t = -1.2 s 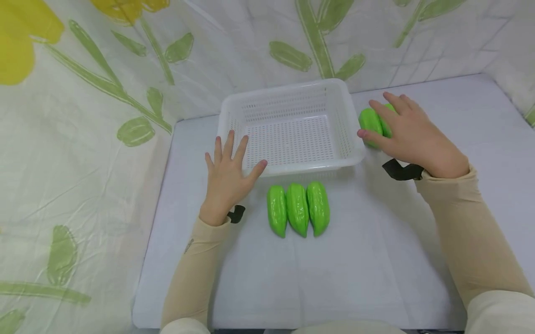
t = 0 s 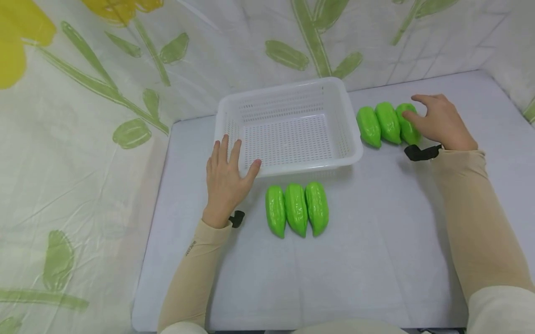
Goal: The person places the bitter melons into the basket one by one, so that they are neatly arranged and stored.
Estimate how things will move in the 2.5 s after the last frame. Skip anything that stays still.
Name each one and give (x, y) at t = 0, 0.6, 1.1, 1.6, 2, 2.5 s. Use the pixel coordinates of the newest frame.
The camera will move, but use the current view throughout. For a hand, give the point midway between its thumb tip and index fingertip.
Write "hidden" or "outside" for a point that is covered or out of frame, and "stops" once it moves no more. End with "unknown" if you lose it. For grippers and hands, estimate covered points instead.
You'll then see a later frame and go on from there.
green bitter melon: (409, 122) (408, 124) (409, 122) (408, 111) (387, 104) (354, 98)
right hand: (406, 104) (403, 107) (406, 106) (407, 94) (387, 86) (353, 78)

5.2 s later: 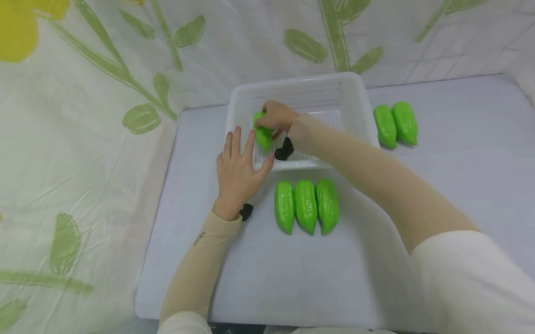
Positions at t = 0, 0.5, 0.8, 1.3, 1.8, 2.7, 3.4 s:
right hand: (256, 119) (252, 122) (253, 122) (252, 123) (251, 124) (266, 111) (294, 104)

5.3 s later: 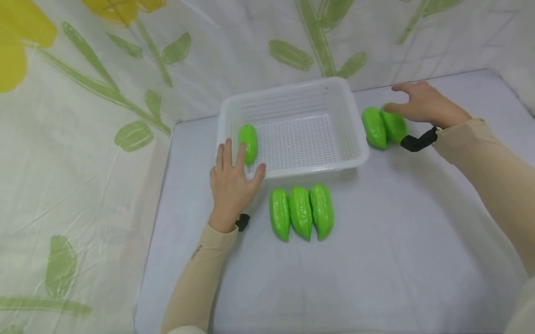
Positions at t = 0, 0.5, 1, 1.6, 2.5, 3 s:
green bitter melon: (395, 125) (393, 122) (393, 123) (394, 119) (392, 97) (367, 89)
right hand: (386, 96) (384, 105) (383, 109) (384, 105) (381, 81) (353, 70)

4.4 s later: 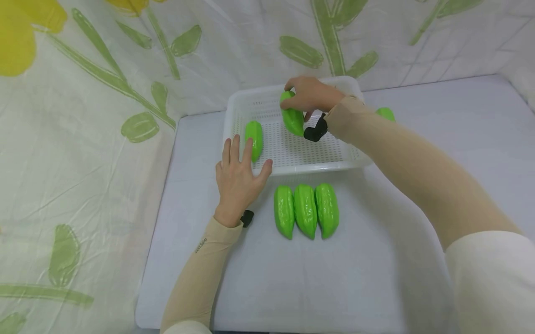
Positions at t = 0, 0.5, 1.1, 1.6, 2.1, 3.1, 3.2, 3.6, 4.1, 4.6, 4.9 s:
green bitter melon: (292, 113) (278, 129) (270, 139) stops
right hand: (280, 97) (267, 115) (261, 128) (260, 129) (260, 128) (260, 128) (260, 128) (260, 129) (264, 116) (271, 105) (283, 97)

